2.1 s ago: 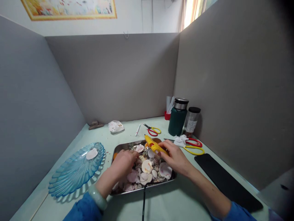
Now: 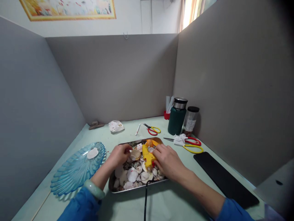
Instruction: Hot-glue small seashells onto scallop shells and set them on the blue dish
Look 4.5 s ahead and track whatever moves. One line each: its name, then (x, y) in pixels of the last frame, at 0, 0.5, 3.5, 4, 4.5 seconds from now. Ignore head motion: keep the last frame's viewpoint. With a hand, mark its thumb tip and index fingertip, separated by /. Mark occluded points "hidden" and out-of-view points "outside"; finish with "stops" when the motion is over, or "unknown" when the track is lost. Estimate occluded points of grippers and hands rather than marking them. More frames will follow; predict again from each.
right hand: (157, 159)/(153, 156) (178, 161)/(173, 158) unknown

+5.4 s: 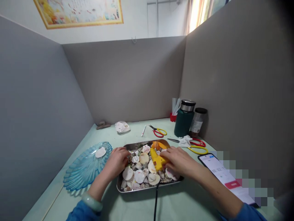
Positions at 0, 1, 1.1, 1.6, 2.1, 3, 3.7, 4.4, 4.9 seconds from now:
yellow hot glue gun: (158, 160) (159, 156) (162, 154) (164, 161) (162, 150) (165, 149) (164, 160) (182, 163) (182, 163)
cream scallop shell: (144, 158) (144, 158) (144, 158) (144, 158) (144, 158) (139, 152) (134, 146) (131, 150) (137, 152)
right hand: (167, 162)/(161, 158) (167, 161)/(160, 153) (170, 160)/(163, 152) (173, 166)/(164, 155) (170, 156)/(165, 149) (173, 156)/(166, 149) (174, 166)/(167, 157) unknown

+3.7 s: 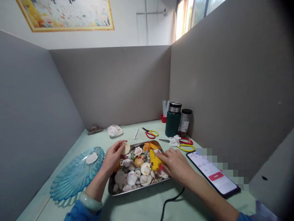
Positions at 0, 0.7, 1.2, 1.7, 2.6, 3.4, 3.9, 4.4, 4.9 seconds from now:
yellow hot glue gun: (155, 160) (171, 161) (171, 161) (171, 161) (153, 161) (144, 147) stops
cream scallop shell: (126, 149) (122, 153) (128, 154) (128, 156) (125, 155) (127, 155) (128, 157) (126, 155) (128, 157)
small brownish seashell: hidden hidden (134, 150) (132, 152) hidden (125, 153) (126, 155) stops
left hand: (125, 144)/(128, 142) (127, 153)/(124, 148) (131, 153)/(130, 150) (132, 153)/(135, 153) (127, 153)/(127, 153) (129, 153)/(129, 155) (130, 153)/(129, 156) (129, 153)/(128, 155) (131, 155)/(131, 155)

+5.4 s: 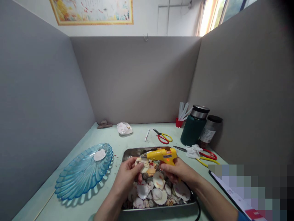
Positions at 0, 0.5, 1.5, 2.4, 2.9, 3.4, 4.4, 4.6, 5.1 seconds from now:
yellow hot glue gun: (163, 155) (163, 156) (159, 161) (159, 164) (159, 164) (159, 164) (161, 161) (163, 158) (164, 157)
cream scallop shell: (142, 165) (140, 161) (138, 162) (138, 161) (138, 161) (139, 161) (138, 160) (139, 160) (140, 162)
left hand: (146, 163)/(145, 161) (142, 159)/(142, 158) (144, 160)/(141, 161) (143, 159)/(141, 161) (143, 159)/(140, 160) (143, 160)/(141, 161) (140, 158)/(140, 158) (140, 158)/(140, 158) (143, 160)/(142, 159)
right hand: (160, 165)/(165, 171) (160, 165)/(167, 172) (157, 172)/(154, 166) (156, 172)/(162, 174) (156, 172)/(162, 174) (156, 173)/(161, 174) (158, 170)/(156, 165) (159, 167)/(157, 163) (160, 166)/(163, 169)

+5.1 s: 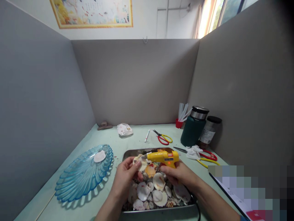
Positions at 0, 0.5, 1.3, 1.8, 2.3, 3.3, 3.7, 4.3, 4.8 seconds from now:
yellow hot glue gun: (164, 158) (164, 158) (164, 157) (161, 151) (163, 154) (163, 155) (163, 155) (163, 157) (164, 158)
cream scallop shell: (141, 163) (143, 166) (142, 165) (143, 166) (147, 169) (148, 171) (147, 171) (146, 173) (147, 174)
left hand: (143, 161)/(142, 161) (146, 163)/(145, 163) (145, 162)/(143, 163) (145, 162)/(143, 163) (149, 165)/(149, 166) (149, 164)/(149, 168) (149, 165)/(150, 169) (146, 162)/(147, 167) (146, 163)/(145, 170)
right hand: (160, 168)/(163, 170) (160, 167)/(164, 170) (160, 166)/(162, 168) (153, 162)/(155, 158) (154, 164)/(155, 160) (155, 165)/(155, 161) (155, 165)/(155, 162) (155, 165)/(153, 162) (155, 166)/(153, 163)

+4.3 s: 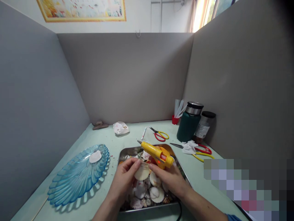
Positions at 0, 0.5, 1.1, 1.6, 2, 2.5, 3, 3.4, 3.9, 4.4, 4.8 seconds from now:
left hand: (142, 160)/(142, 165) (142, 161)/(141, 169) (147, 167)/(146, 166) (144, 164)/(145, 168) stops

